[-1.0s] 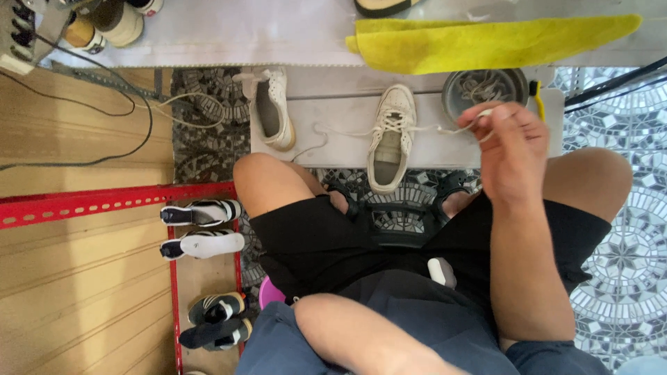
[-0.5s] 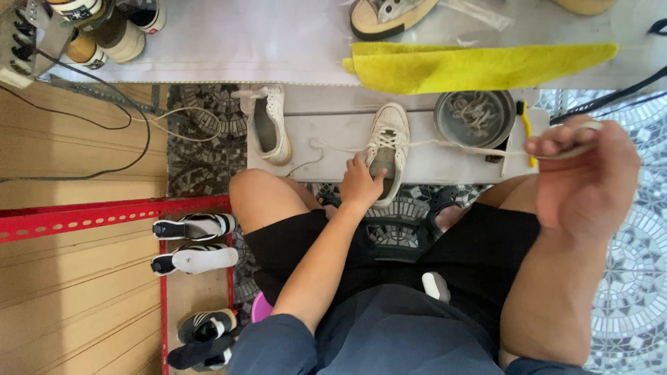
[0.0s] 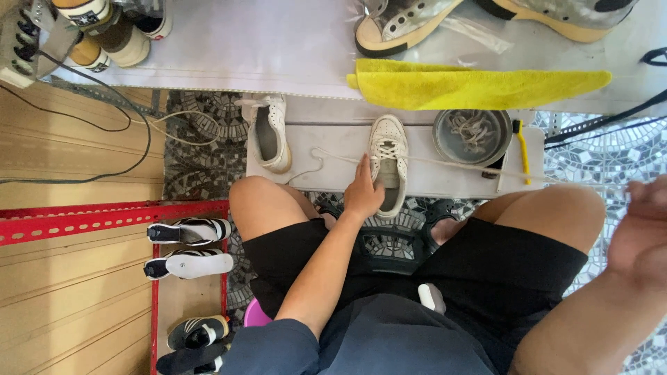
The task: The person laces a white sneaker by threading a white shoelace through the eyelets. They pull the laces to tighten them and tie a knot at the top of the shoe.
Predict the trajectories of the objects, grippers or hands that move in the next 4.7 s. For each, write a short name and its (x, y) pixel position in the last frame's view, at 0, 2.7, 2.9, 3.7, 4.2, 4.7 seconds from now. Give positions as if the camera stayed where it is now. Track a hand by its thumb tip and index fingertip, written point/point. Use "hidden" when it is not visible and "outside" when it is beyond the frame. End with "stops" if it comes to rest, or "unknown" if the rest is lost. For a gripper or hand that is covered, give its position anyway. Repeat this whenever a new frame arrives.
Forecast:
white shoelace: (394, 155) (402, 163) (406, 167) (420, 202) (420, 213) (417, 215)
left hand: (380, 182)/(366, 155) (307, 117)/(311, 121) (270, 113)/(272, 139) (459, 174)/(469, 153) (465, 120)/(464, 111) (468, 70)/(464, 67)

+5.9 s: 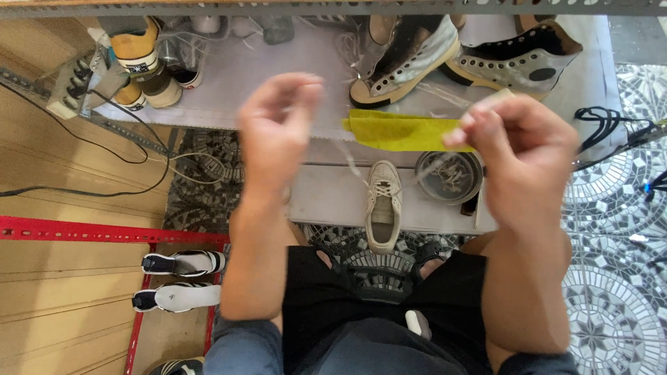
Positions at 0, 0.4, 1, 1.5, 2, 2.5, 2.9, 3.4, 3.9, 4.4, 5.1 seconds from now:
left hand: (315, 86)/(315, 82) (289, 160)/(285, 153) (372, 193)/(369, 190) (366, 192)/(363, 197) (369, 190)/(365, 198) (343, 180)/(338, 182) (380, 205)/(369, 198) (363, 203)/(364, 199) (361, 202)/(365, 196) stops
right hand: (476, 113)/(467, 119) (522, 171)/(518, 173) (411, 207)/(418, 208) (393, 213)/(399, 202) (388, 208)/(401, 203) (415, 209)/(412, 210) (389, 189)/(390, 187) (374, 198)/(374, 199) (378, 201)/(376, 202) (374, 201)/(372, 203) (372, 201)/(369, 204)

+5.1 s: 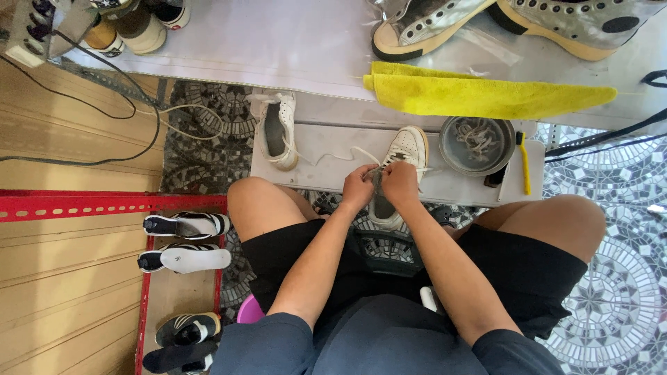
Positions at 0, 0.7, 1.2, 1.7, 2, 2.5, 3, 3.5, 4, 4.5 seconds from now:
left hand: (370, 173)/(377, 166) (376, 173)/(380, 169) (378, 174)/(381, 169) (389, 175)/(387, 169) (379, 170)/(387, 171) (387, 172)/(386, 175) (396, 187)/(389, 177) (391, 184)/(392, 177) (376, 175)/(377, 172) (374, 177)/(377, 172)
right hand: (387, 173)/(384, 175) (390, 173)/(388, 175) (392, 175)/(389, 177) (397, 176)/(394, 177) (398, 178)/(395, 178) (399, 173)/(396, 175) (401, 180)/(398, 181) (402, 180)/(399, 180) (389, 177)/(387, 178) (388, 177)/(386, 177)

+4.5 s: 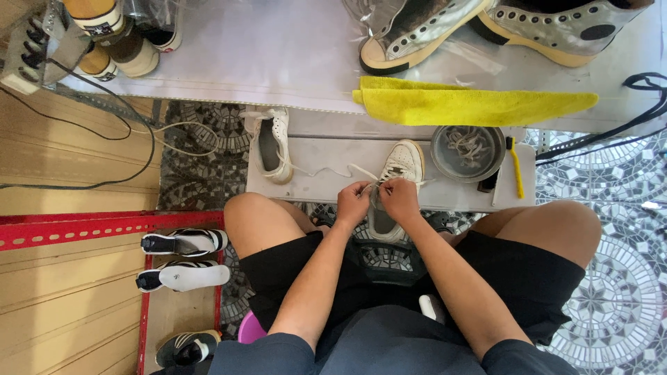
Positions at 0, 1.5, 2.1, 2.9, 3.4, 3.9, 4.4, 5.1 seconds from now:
left hand: (369, 187)/(372, 183) (383, 182)/(382, 183) (387, 182)/(385, 184) (373, 181)/(374, 184) (367, 177)/(367, 182) (377, 181)/(373, 183) (374, 185)/(372, 187) (372, 184)/(369, 191)
right hand: (383, 187)/(381, 187) (393, 186)/(393, 187) (401, 183)/(407, 190) (415, 201)/(418, 214) (448, 176)/(445, 186) (449, 161)/(450, 170) (457, 149)/(454, 162) (427, 150)/(429, 158)

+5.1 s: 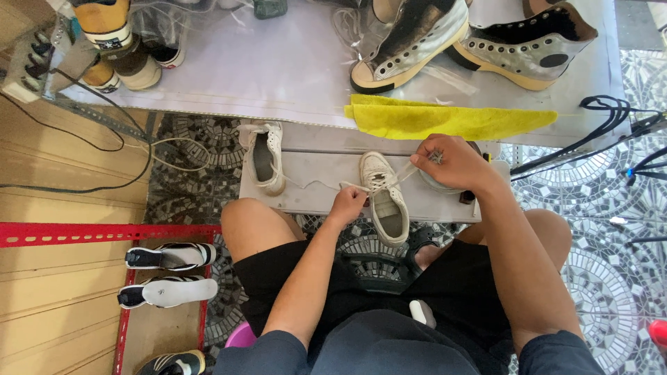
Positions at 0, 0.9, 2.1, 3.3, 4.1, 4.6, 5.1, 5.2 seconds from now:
white low-top sneaker: (384, 198) (386, 195) (386, 195) (386, 195) (388, 194) (392, 192) stops
left hand: (363, 195)/(361, 202) (362, 190)/(363, 198) (373, 188)/(368, 191) (368, 188)/(367, 190) (368, 187)/(368, 195) (377, 185)/(373, 189) (366, 190)/(366, 194) (366, 188)/(368, 194)
right hand: (416, 158)/(417, 165) (416, 158)/(417, 164) (406, 164)/(407, 168) (399, 170)/(404, 171) (394, 176)/(400, 172) (401, 172)/(401, 165) (408, 163)/(408, 161) (406, 164)/(406, 162)

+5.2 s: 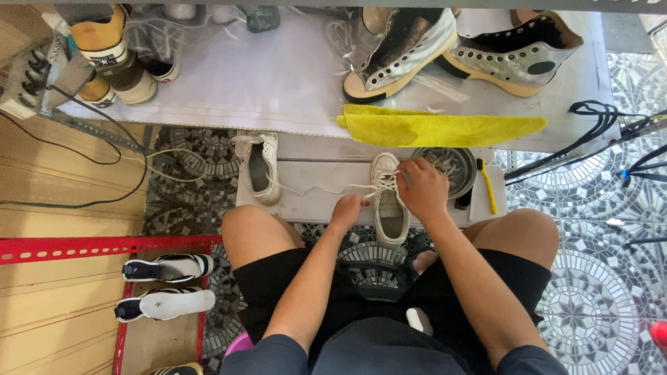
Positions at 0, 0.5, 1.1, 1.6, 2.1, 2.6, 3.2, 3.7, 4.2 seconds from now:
left hand: (362, 197)/(364, 202) (367, 190)/(370, 197) (376, 189)/(372, 195) (368, 196)/(368, 202) (372, 194)/(371, 200) (381, 194)/(377, 195) (370, 197)/(368, 206) stops
right hand: (400, 172)/(400, 170) (409, 179)/(417, 172) (402, 175)/(415, 168) (404, 178)/(417, 171) (402, 180)/(409, 178) (394, 185)/(401, 179) (388, 183)/(393, 176) (394, 201)/(398, 171) (386, 206)/(403, 168)

